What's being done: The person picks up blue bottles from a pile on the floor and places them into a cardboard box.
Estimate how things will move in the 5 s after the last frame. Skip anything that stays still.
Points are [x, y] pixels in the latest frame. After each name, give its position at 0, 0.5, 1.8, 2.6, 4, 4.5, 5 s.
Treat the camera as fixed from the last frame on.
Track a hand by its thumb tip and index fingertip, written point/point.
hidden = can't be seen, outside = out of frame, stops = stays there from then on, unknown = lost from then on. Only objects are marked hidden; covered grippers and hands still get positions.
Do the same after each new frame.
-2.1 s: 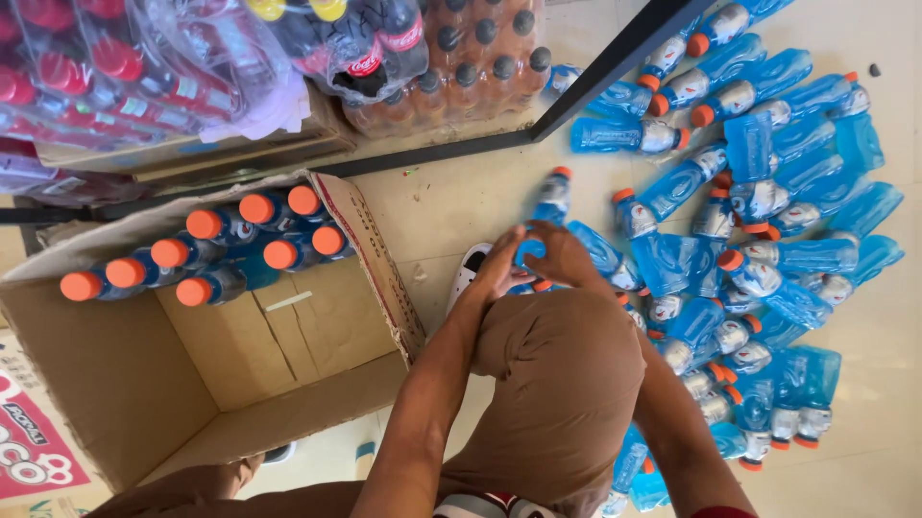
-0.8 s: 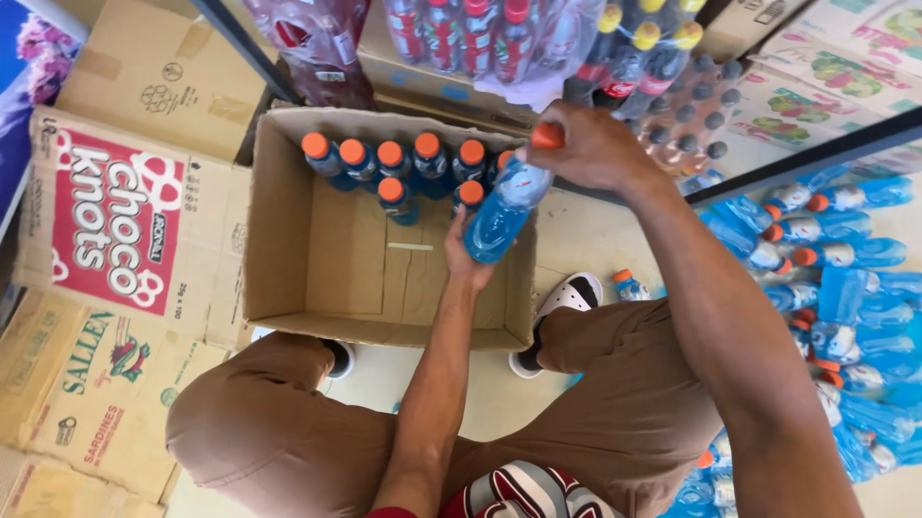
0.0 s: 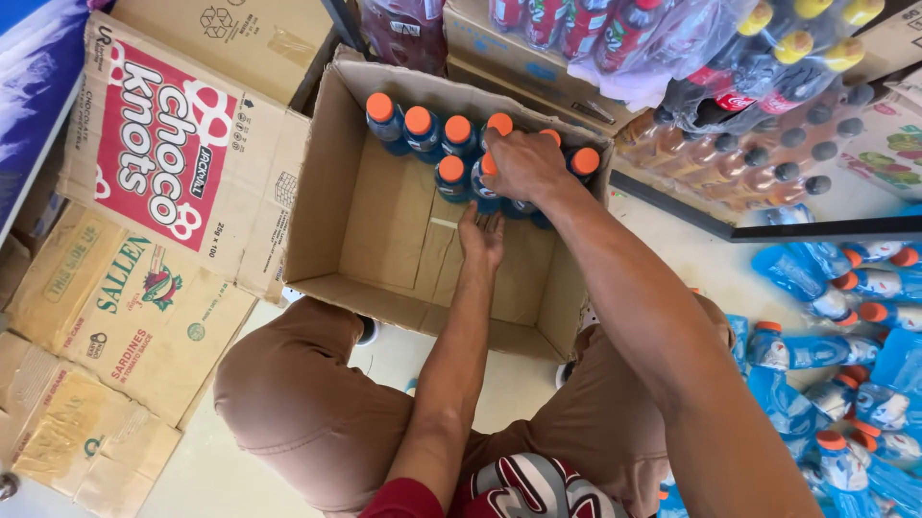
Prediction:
left hand: [471, 203]/[477, 198] [491, 201]/[492, 196] [472, 199]/[436, 183] [490, 205]/[444, 189] [537, 216]/[545, 224] [684, 268]/[689, 262] [707, 313]/[699, 310]
right hand: [487, 184]/[498, 146] [492, 188]/[499, 156] [493, 195]/[492, 157] [501, 181]/[494, 167] [653, 186]/[658, 152] [790, 249]/[795, 230] [809, 321]/[806, 318]

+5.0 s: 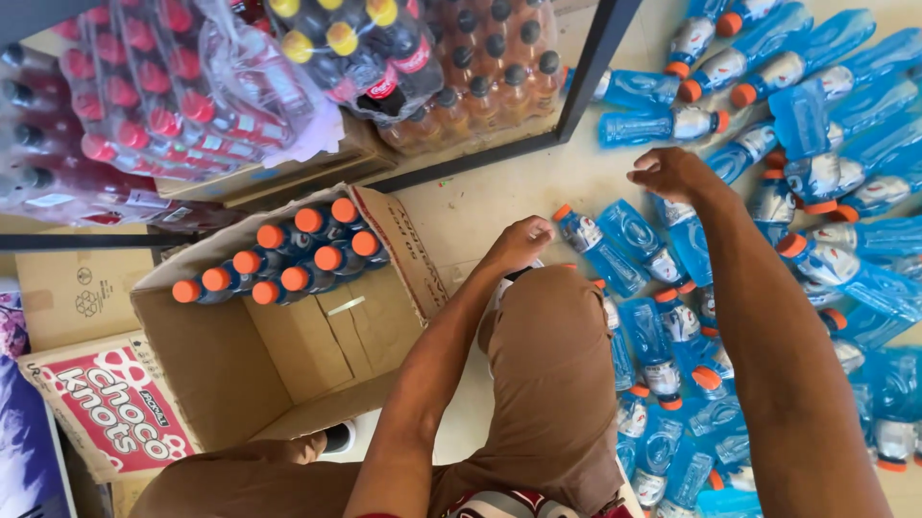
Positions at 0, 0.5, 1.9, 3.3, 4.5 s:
blue sports drink bottle with orange cap: [641, 245] [642, 235] [369, 279] [268, 328] [254, 314]
left hand: [551, 233]/[550, 232] [568, 251]/[564, 240] [316, 299]/[342, 274] [287, 331]/[300, 312] [275, 323]/[291, 308]
right hand: [630, 176]/[638, 169] [612, 226]/[624, 180] [394, 310]/[364, 260] [229, 353]/[212, 332] [234, 324]/[207, 304]

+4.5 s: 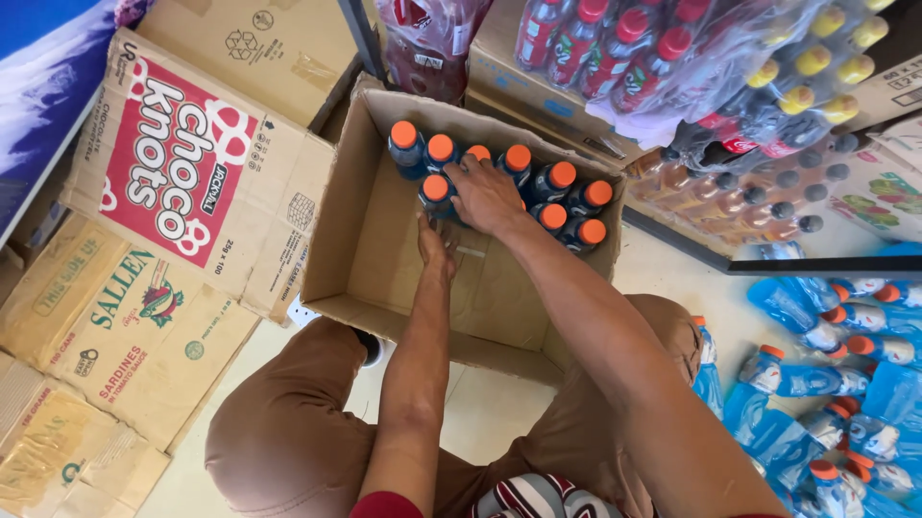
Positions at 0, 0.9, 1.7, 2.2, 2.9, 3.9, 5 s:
blue sports drink bottle with orange cap: [436, 199] [444, 215] stops
blue sports drink bottle with orange cap: [705, 360] [705, 360] [705, 360] [705, 360] [742, 364] [676, 290] [381, 197]
left hand: [419, 214]/[428, 211] [462, 224]/[477, 245] [651, 276]/[656, 280] [702, 332]/[701, 327] [681, 354]/[669, 345] [618, 276]/[652, 287] [380, 216]/[391, 213]
right hand: [453, 202]/[449, 167] [550, 193]/[557, 155] [779, 269]/[781, 243] [752, 329]/[756, 322] [729, 362]/[754, 325] [696, 305]/[703, 249] [389, 207]/[389, 172]

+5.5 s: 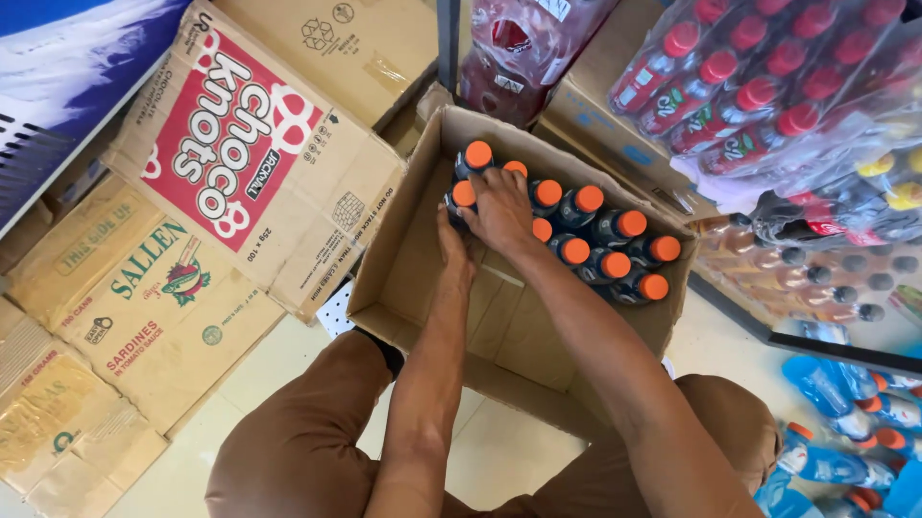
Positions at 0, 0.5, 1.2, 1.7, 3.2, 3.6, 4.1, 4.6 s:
blue sports drink bottle with orange cap: [461, 206] [462, 203] [483, 232] stops
left hand: [440, 206]/[465, 202] [439, 214]/[467, 218] [463, 260]/[480, 261] [503, 275]/[512, 277] [610, 469]/[613, 448] [656, 483]/[633, 448] [738, 462]/[730, 450] [716, 441]/[697, 421]
right hand: [461, 213]/[471, 178] [488, 221]/[489, 178] [583, 254]/[596, 214] [661, 285]/[683, 230] [839, 296]/[861, 249] outside [828, 472]/[832, 451] [731, 449]/[747, 441]

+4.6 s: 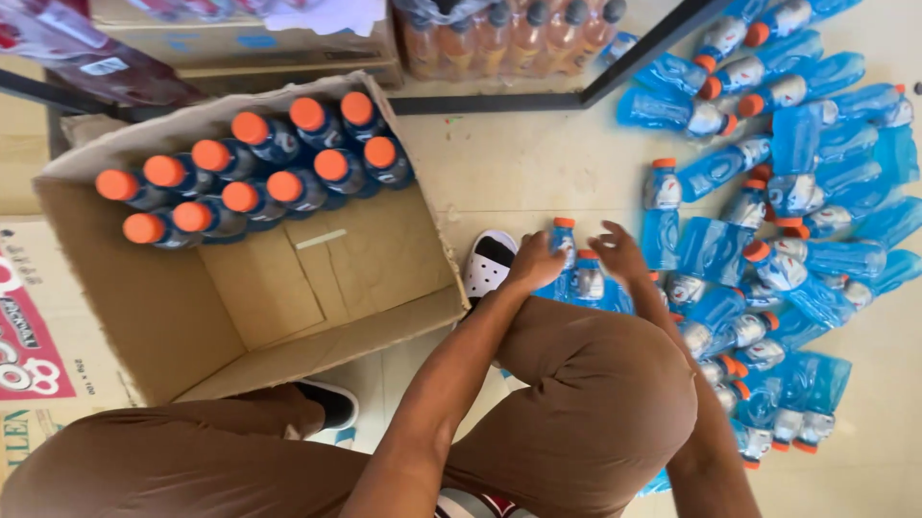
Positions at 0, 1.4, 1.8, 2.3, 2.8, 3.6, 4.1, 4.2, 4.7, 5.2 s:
blue sports drink bottle with orange cap: [559, 259] [528, 238] [396, 230] [387, 242] [380, 223] [405, 220] [419, 219] [406, 221] stops
left hand: [566, 248]/[548, 242] [566, 268]/[550, 237] [450, 250]/[416, 205] [426, 232]/[397, 215] [417, 221]/[395, 205] [438, 225]/[408, 196] [415, 234]/[408, 219] [425, 240]/[417, 228] [377, 219]/[380, 218] [411, 220]/[409, 202]
right hand: [590, 242]/[605, 223] [494, 175]/[533, 124] [384, 214]/[401, 151] [396, 241]/[391, 202] [396, 227]/[390, 193] [317, 271]/[289, 226] unknown

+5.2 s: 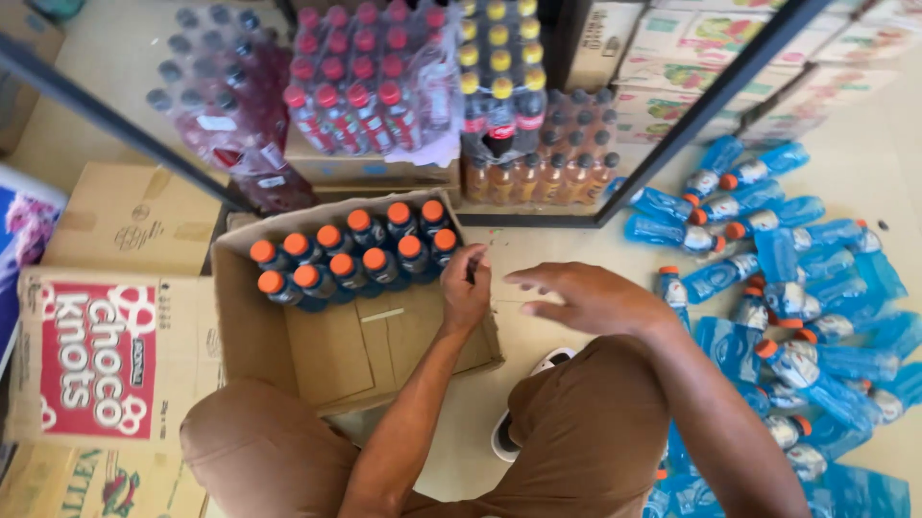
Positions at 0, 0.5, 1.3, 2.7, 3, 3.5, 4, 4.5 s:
blue sports drink bottle with orange cap: [673, 299] [673, 299] [658, 307] [452, 253] [406, 267] [404, 270] [419, 281] [422, 282]
left hand: [481, 258]/[481, 246] [640, 311]/[635, 293] [634, 351]/[617, 339] [482, 283]/[457, 241] [436, 295]/[412, 262] [432, 289]/[407, 268] [438, 293]/[418, 280] [446, 291]/[424, 276]
right hand: [525, 314]/[507, 281] [634, 352]/[635, 335] [637, 339]/[660, 339] [434, 244]/[436, 200] [390, 251]/[399, 219] [400, 272]/[399, 244] [421, 283]/[425, 260] [427, 283]/[424, 258]

